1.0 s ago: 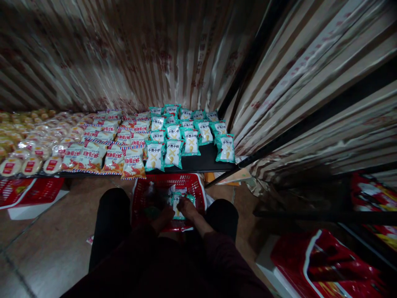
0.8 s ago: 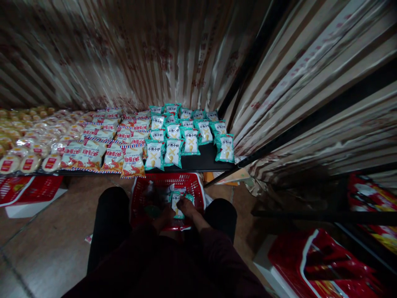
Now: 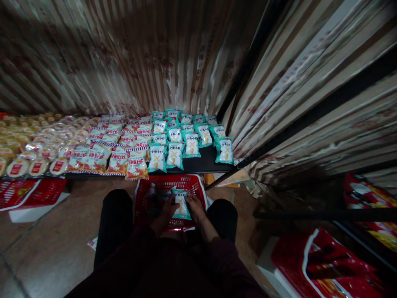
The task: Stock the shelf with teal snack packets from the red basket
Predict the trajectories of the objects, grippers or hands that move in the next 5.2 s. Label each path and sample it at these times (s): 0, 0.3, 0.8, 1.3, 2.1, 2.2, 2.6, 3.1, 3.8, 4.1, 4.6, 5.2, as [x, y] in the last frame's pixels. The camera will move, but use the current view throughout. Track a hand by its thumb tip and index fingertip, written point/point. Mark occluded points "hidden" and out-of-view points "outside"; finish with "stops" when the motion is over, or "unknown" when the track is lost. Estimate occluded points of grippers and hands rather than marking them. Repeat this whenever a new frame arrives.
teal snack packet: [181, 204] [181, 201] [188, 196] [195, 192] [192, 190] [192, 190] [191, 188] [191, 188] [195, 188] [201, 188] [206, 187] [209, 180]
left hand: [182, 204]/[178, 195] [181, 201]/[176, 191] [183, 199]/[182, 188] [186, 193]/[189, 186] [195, 192]/[193, 185] unknown
right hand: [186, 197]/[187, 195] [187, 196]/[188, 192] [192, 196]/[193, 188] [203, 191]/[203, 183] [200, 197]/[197, 186] [200, 197]/[196, 186] [200, 197]/[200, 187] [200, 198]/[196, 191] [197, 200]/[201, 189] [198, 198]/[201, 189] [205, 195]/[208, 186] [213, 186]/[210, 178]

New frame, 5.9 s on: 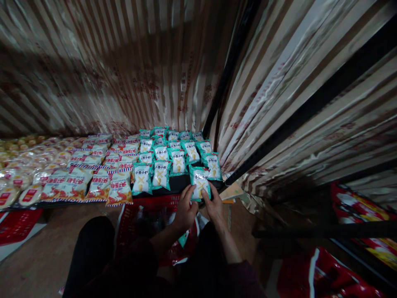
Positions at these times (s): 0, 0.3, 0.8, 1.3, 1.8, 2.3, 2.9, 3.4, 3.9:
teal snack packet: [200, 183] [200, 180] [198, 172] [195, 166] stops
left hand: [195, 203]/[196, 187] [197, 198]/[198, 183] [195, 188]/[194, 173] [195, 182]/[192, 168] [194, 179]/[192, 167] [196, 175]/[193, 166] [197, 175]/[197, 168] stops
right hand: [203, 190]/[206, 182] [205, 186]/[207, 178] [203, 177]/[204, 169] [201, 171]/[203, 163] [200, 170]/[201, 162] [200, 169]/[202, 161] [197, 168]/[198, 159] stops

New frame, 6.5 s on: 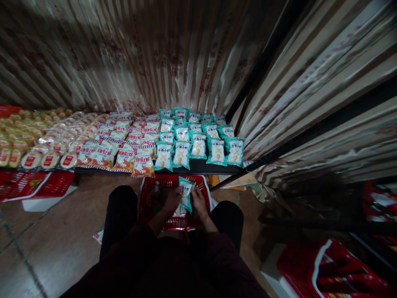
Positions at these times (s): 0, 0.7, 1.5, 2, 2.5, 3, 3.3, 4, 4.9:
teal snack packet: [185, 193] [190, 193] [192, 186] [195, 186] [195, 188] [189, 187] [189, 187] [192, 189] [204, 188]
left hand: [181, 196]/[183, 190] [187, 197]/[184, 183] [190, 195]/[185, 184] [183, 195]/[184, 190] [194, 197]/[190, 183] [195, 193]/[192, 188] [191, 193]/[189, 186] [192, 193]/[192, 184] [200, 196]/[199, 185]
right hand: [192, 189]/[190, 188] [198, 187]/[194, 184] [198, 185]/[196, 179] [202, 181]/[198, 177] [206, 184]/[200, 176] [199, 192]/[195, 183] [197, 197]/[193, 188] [204, 198]/[200, 189] [202, 197]/[207, 185]

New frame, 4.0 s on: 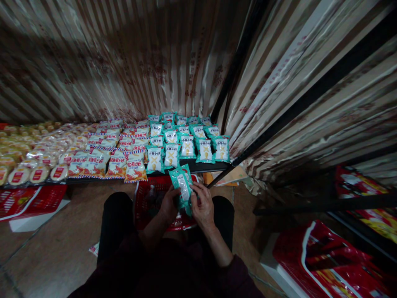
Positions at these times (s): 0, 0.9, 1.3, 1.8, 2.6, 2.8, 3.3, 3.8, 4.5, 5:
teal snack packet: [182, 187] [193, 185] [197, 176] [195, 161] [189, 156] stops
left hand: [182, 190]/[182, 183] [189, 192]/[189, 183] [195, 193]/[194, 180] [197, 178]/[195, 164] [192, 167]/[189, 157] [193, 166]/[190, 158] [193, 165]/[191, 155] [191, 166]/[192, 156] [192, 167]/[192, 158] [193, 170]/[196, 160]
right hand: [194, 194]/[190, 186] [193, 193]/[197, 182] [202, 184]/[204, 176] [200, 168]/[205, 159] [195, 162]/[197, 153] [195, 163]/[198, 153] [198, 162]/[199, 151] [194, 157]/[195, 147] [195, 163]/[198, 153] [198, 170]/[197, 161]

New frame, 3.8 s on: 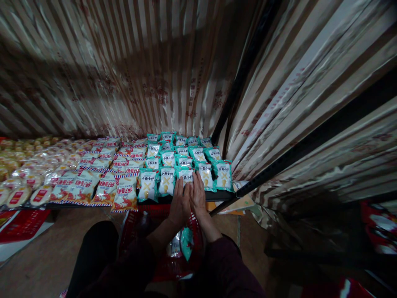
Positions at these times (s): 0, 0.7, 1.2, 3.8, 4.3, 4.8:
teal snack packet: [187, 243] [187, 243] [187, 243] [176, 242] [158, 249] [160, 245]
right hand: [191, 184]/[193, 172] [192, 191]/[195, 179] [195, 199]/[195, 188] [180, 232]/[175, 225] [166, 245]/[165, 246] [173, 230]/[170, 236]

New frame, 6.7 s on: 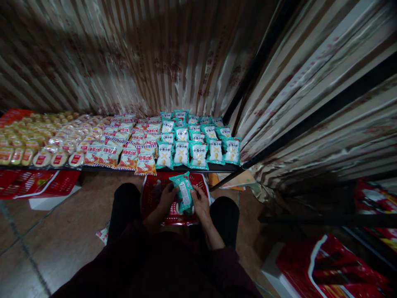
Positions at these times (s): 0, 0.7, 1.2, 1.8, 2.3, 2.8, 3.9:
teal snack packet: [183, 192] [185, 192] [191, 195] [192, 198] [193, 198] [196, 195] [232, 160]
left hand: [180, 187]/[177, 184] [183, 191]/[182, 186] [186, 193]/[183, 188] [183, 199]/[184, 199] [190, 202]/[188, 199] [198, 199]/[196, 195] unknown
right hand: [192, 191]/[191, 186] [195, 191]/[195, 185] [190, 193]/[187, 188] [193, 199]/[197, 194] [194, 196]/[195, 193] [201, 198]/[199, 192] [235, 169]/[239, 159]

